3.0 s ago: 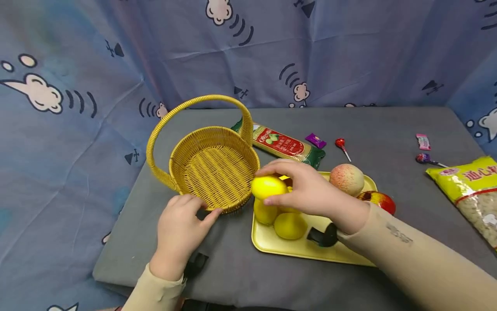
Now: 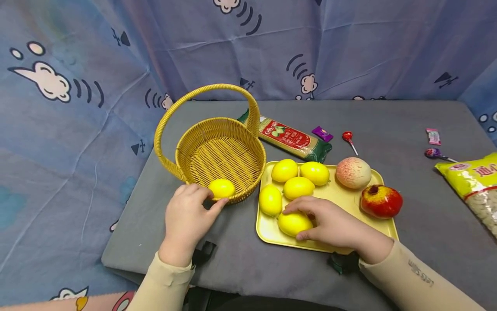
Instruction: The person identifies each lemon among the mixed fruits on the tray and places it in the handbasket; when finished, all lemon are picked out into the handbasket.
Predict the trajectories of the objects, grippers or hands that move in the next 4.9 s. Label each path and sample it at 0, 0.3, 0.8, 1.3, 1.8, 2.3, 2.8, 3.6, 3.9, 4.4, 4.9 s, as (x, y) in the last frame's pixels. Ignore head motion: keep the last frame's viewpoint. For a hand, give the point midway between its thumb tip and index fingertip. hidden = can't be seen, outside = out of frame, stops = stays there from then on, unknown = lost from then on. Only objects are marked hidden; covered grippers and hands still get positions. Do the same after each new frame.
yellow lemon: (295, 224) (294, 223) (258, 179) (217, 149) (215, 143) (222, 162) (226, 164) stops
right hand: (297, 225) (296, 222) (266, 177) (226, 147) (222, 145) (228, 163) (228, 158) (295, 170) (302, 186) (300, 196) (299, 197)

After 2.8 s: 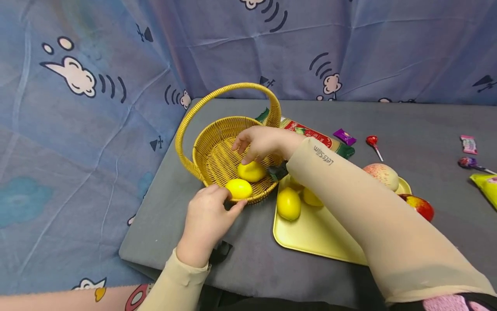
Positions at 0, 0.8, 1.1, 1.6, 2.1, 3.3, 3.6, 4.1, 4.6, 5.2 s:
yellow lemon: (313, 197) (313, 197) (321, 194) (318, 198) (318, 201) (258, 178) (250, 186) (240, 189) stops
yellow lemon: (288, 204) (288, 204) (288, 204) (288, 204) (288, 204) (288, 204) (288, 204) (288, 204) (288, 204) (306, 202)
right hand: (247, 158) (318, 175) (324, 192) (321, 202) (320, 203) (262, 176) (255, 185) (246, 188) (275, 178) (303, 197)

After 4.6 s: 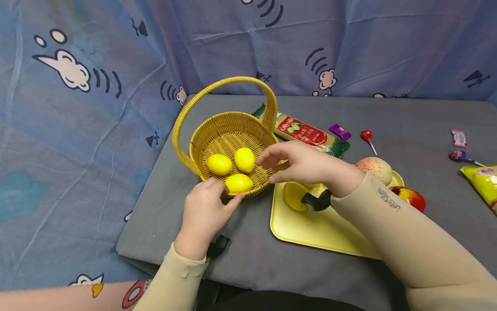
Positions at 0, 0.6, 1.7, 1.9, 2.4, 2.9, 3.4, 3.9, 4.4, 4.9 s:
yellow lemon: (297, 195) (303, 194) (300, 195) (294, 179) (258, 160) (250, 166) (252, 171) stops
right hand: (271, 173) (299, 191) (296, 200) (290, 185) (259, 166) (254, 173) (254, 181) (253, 169) (294, 158) (308, 165)

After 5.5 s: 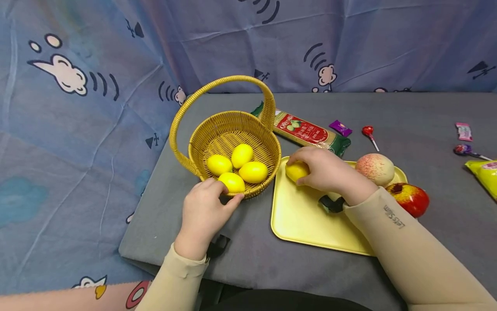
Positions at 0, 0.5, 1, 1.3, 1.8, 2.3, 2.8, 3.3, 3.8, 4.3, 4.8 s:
yellow lemon: (298, 171) (299, 166) (274, 142) (258, 151) (251, 159) (252, 163) (259, 159) stops
yellow lemon: (322, 166) (322, 166) (322, 166) (322, 166) (322, 166) (322, 166) (322, 166) (322, 166) (324, 171) (318, 169) (279, 153)
right hand: (301, 174) (302, 166) (280, 143) (261, 152) (254, 162) (254, 164) (263, 157) (325, 153) (327, 167) (323, 168) (291, 154)

